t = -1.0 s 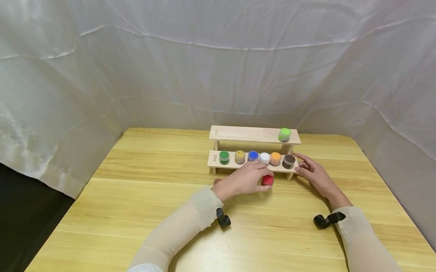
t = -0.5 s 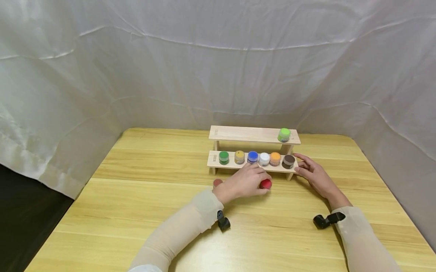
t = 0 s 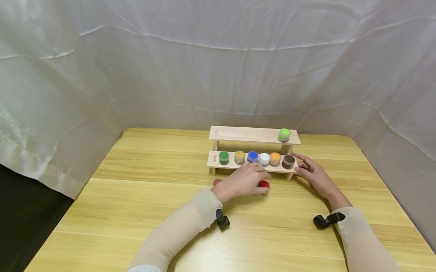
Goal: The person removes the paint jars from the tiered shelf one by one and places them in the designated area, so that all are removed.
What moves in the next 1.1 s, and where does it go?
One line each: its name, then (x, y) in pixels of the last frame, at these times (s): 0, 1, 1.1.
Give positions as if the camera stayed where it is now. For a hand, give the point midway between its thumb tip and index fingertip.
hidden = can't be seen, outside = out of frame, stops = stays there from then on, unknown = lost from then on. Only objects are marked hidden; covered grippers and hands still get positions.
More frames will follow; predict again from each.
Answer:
left hand: (271, 184) (279, 158) (281, 155)

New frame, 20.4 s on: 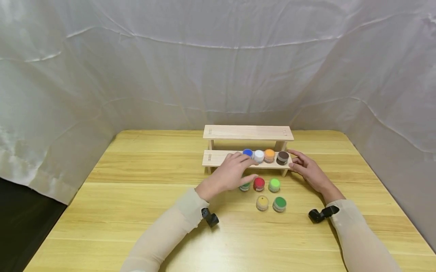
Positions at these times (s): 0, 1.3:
left hand: (259, 170) (254, 152)

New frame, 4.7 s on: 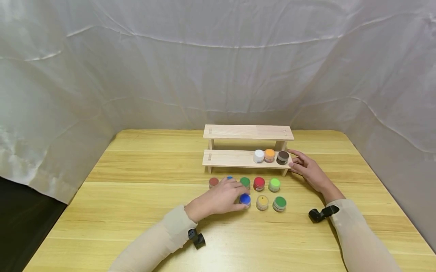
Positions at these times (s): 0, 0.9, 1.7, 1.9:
left hand: (250, 201) (256, 177) (262, 153) (263, 153)

